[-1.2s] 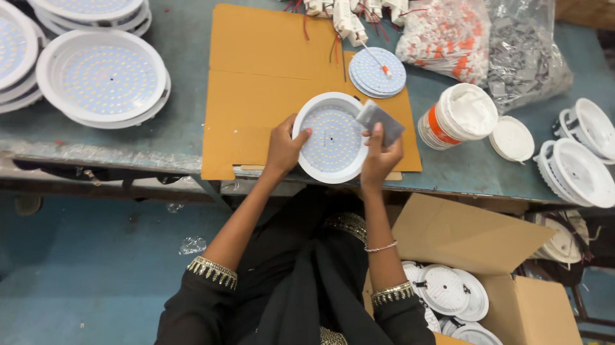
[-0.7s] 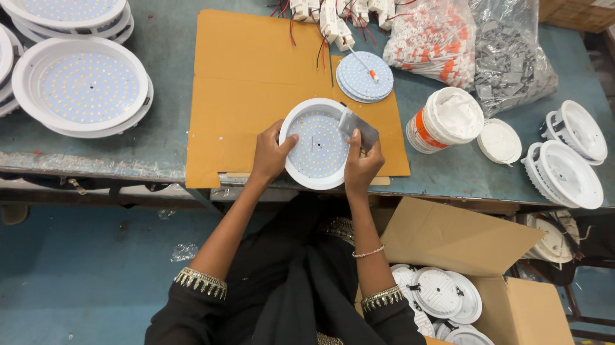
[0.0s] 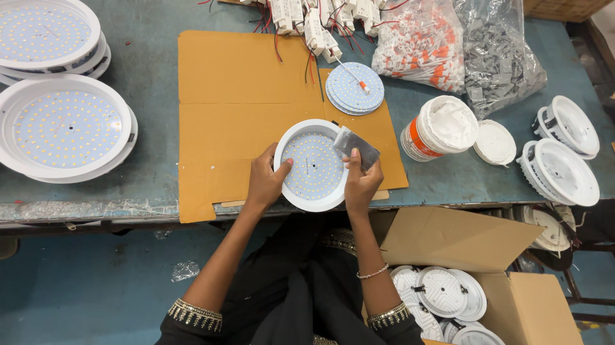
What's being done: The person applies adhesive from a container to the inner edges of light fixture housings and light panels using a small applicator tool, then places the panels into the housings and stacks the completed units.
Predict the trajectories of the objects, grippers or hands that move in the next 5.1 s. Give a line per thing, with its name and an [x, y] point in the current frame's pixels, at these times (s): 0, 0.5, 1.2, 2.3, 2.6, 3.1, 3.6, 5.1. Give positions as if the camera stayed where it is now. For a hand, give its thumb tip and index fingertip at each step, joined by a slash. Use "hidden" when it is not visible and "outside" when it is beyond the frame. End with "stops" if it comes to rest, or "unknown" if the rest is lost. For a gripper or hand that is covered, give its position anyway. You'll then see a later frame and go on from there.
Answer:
white round light housing with LED panel: [313, 165] [313, 164] [313, 164] [314, 164] [313, 157] [148, 98] outside outside
flat grey metal adhesive scraper: [356, 149] [348, 149] [340, 152] [352, 157] [387, 158] [395, 145] [393, 141] [378, 142]
left hand: [291, 160]/[290, 153] [290, 158]/[290, 151] [291, 160]/[291, 152] [291, 161]/[291, 152] [287, 153]/[286, 142] [90, 144]/[96, 126] outside [300, 284]/[302, 277]
right hand: [355, 152]/[356, 147] [345, 152]/[348, 148] [340, 157]/[342, 154] [346, 159]/[350, 164] [383, 161]/[380, 158] [399, 148]/[395, 141] [399, 142]/[398, 143] [384, 147]/[381, 144]

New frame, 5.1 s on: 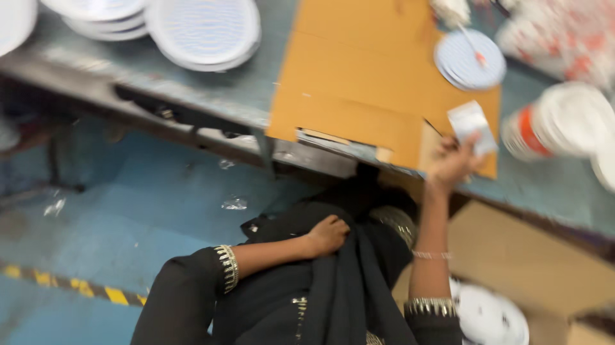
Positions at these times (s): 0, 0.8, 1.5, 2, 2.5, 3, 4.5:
flat grey metal adhesive scraper: [472, 128] [457, 127] [446, 130] [448, 132] [418, 115] [357, 83] [358, 86]
left hand: [337, 246]/[341, 240] [349, 213]/[340, 226] [304, 184]/[300, 182] [414, 149]/[416, 148] [407, 127]/[408, 136] [351, 94]/[351, 104] [351, 96]/[349, 107]
right hand: [478, 135]/[474, 132] [464, 133]/[449, 129] [451, 133]/[440, 131] [457, 138]/[448, 135] [442, 162]/[434, 149] [446, 304]/[450, 311] outside

